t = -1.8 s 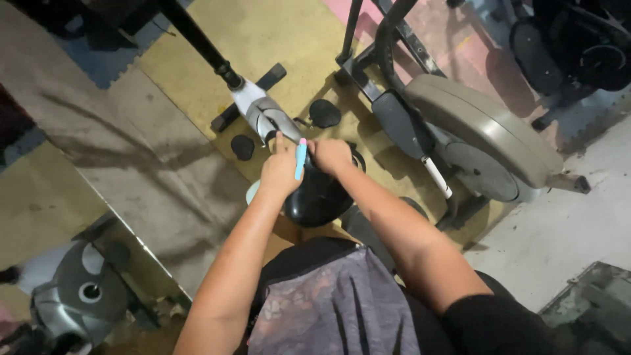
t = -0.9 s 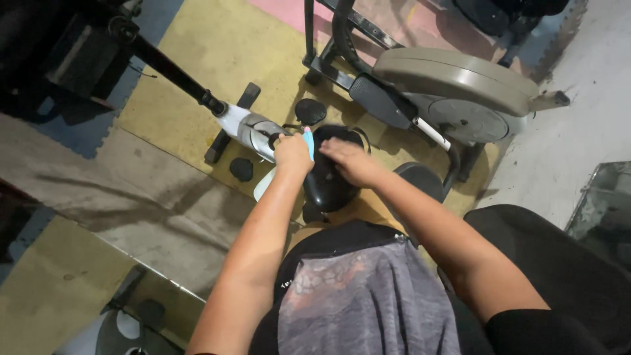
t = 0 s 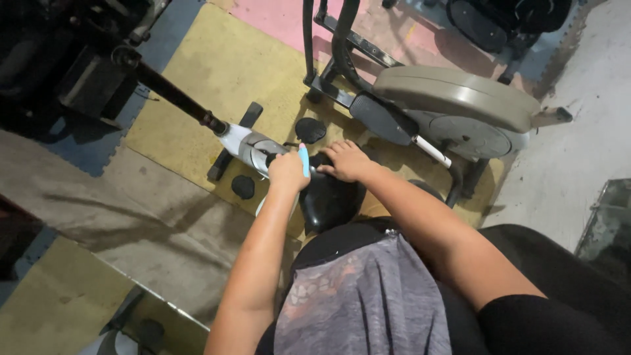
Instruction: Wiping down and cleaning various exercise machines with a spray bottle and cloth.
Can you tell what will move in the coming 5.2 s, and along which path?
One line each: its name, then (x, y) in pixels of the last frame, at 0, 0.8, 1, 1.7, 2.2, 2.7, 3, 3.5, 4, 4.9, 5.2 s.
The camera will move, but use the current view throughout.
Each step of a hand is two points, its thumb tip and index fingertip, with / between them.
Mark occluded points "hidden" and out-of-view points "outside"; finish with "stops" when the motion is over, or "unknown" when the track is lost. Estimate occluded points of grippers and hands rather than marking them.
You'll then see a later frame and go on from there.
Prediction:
spray bottle with blue and pink nozzle: (301, 165) (326, 86) (378, 79) (415, 75) (433, 65) (447, 62) (441, 50) (429, 44) (424, 28) (488, 46) (520, 62)
round black and brown cleaning cloth: (327, 158) (345, 149) (396, 90) (447, 71) (473, 43) (498, 44) (487, 24) (471, 25) (464, 9) (526, 30) (550, 52)
left hand: (301, 166)/(294, 162) (344, 88)/(333, 69) (388, 85)/(383, 63) (417, 82)/(421, 63) (433, 70)/(440, 52) (444, 67)/(450, 55) (437, 53)/(443, 42) (422, 46)/(432, 36) (420, 35)/(427, 25) (485, 53)/(491, 39) (524, 69)/(523, 54)
right hand: (320, 171)/(322, 150) (343, 137)/(342, 146) (407, 77)/(391, 88) (465, 62)/(447, 64) (490, 38)/(468, 37) (514, 37)/(492, 39) (499, 18)/(479, 21) (484, 19)/(465, 18) (478, 2)/outside (539, 20)/(518, 22) (562, 42)/(542, 47)

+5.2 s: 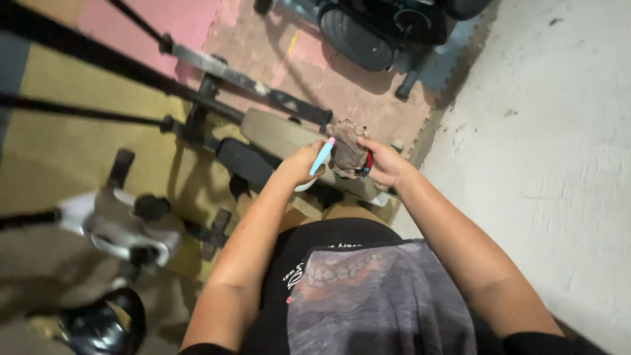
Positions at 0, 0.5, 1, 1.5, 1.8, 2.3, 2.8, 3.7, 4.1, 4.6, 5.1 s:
spray bottle with blue and pink nozzle: (319, 159) (312, 183) (313, 192) (317, 193) (328, 189) (343, 190) (350, 192) (333, 212) (331, 205) (329, 229) (347, 221)
round black and brown cleaning cloth: (349, 149) (367, 141) (347, 168) (305, 136) (340, 147) (394, 194) (413, 165) (382, 210) (356, 201) (340, 172) (405, 211)
left hand: (322, 169)/(324, 146) (317, 189)/(315, 166) (318, 195)/(311, 175) (318, 193)/(316, 176) (326, 192)/(328, 172) (337, 195)/(347, 174) (348, 196)/(356, 177) (330, 217)/(341, 199) (330, 209)/(333, 190) (334, 233)/(331, 211) (346, 225)/(350, 203)
right hand: (358, 139)/(342, 140) (368, 148)/(364, 150) (339, 191)/(332, 166) (300, 152)/(298, 126) (339, 157)/(341, 136) (390, 197)/(390, 191) (428, 164)/(412, 160) (393, 211)/(384, 199) (364, 199)/(356, 190) (338, 188)/(327, 171) (399, 221)/(401, 207)

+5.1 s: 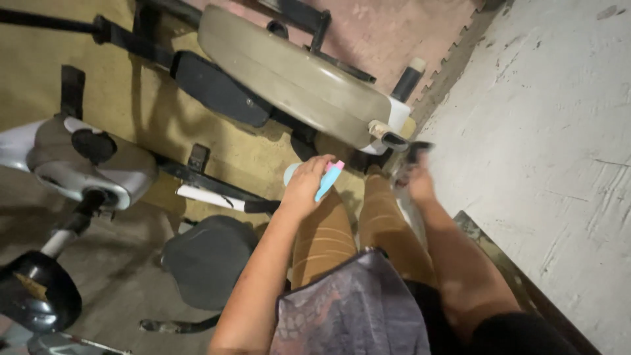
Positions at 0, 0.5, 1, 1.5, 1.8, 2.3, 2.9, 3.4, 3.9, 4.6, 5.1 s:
spray bottle with blue and pink nozzle: (325, 180) (340, 165) (348, 157) (350, 153) (343, 151) (304, 146) (248, 143) (239, 171) (236, 176) (242, 175) (242, 174)
round black and brown cleaning cloth: (414, 160) (394, 148) (398, 122) (402, 118) (362, 84) (310, 71) (237, 35) (278, 97) (267, 83) (319, 112) (251, 69)
left hand: (325, 184)/(331, 156) (340, 172)/(347, 139) (347, 161)/(357, 131) (350, 158)/(357, 128) (346, 158)/(350, 128) (309, 147)/(303, 121) (258, 147)/(239, 120) (245, 167)/(227, 152) stops
right hand: (404, 172)/(409, 153) (395, 146)/(385, 138) (403, 119)/(386, 119) (408, 115)/(394, 109) (363, 90)/(355, 85) (315, 108)/(295, 86) (232, 66)/(221, 43) (295, 120)/(273, 107) (280, 113)/(257, 89) (330, 138)/(305, 125) (266, 96)/(246, 87)

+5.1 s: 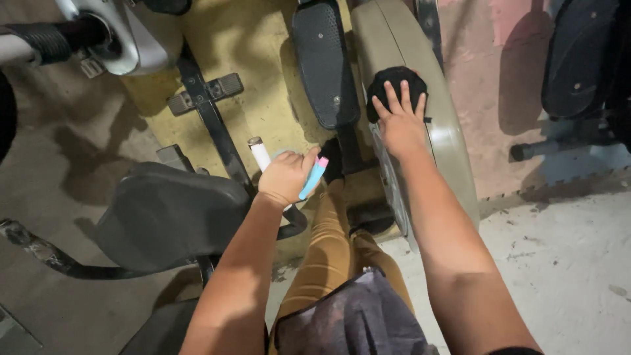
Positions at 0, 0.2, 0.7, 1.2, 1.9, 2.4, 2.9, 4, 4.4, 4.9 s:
spray bottle with blue and pink nozzle: (311, 177) (309, 176) (311, 180) (316, 178) (332, 141) (332, 151) (338, 149) (327, 139) (330, 141) (332, 143)
round black and brown cleaning cloth: (396, 94) (404, 133) (413, 87) (380, 98) (374, 108) (356, 86) hidden (342, 77) (342, 84) (338, 121)
left hand: (313, 173)/(315, 148) (312, 171)/(314, 148) (311, 173)/(314, 150) (318, 170)/(318, 147) (333, 141)/(324, 133) (333, 150)/(324, 147) (336, 144)/(328, 141) (334, 134)/(317, 125) (338, 136)/(319, 126) (342, 139)/(323, 128)
right hand: (382, 125)/(374, 101) (392, 165)/(384, 141) (381, 121)/(394, 76) (372, 124)/(365, 112) (385, 115)/(378, 111) (360, 103)/(356, 92) unknown

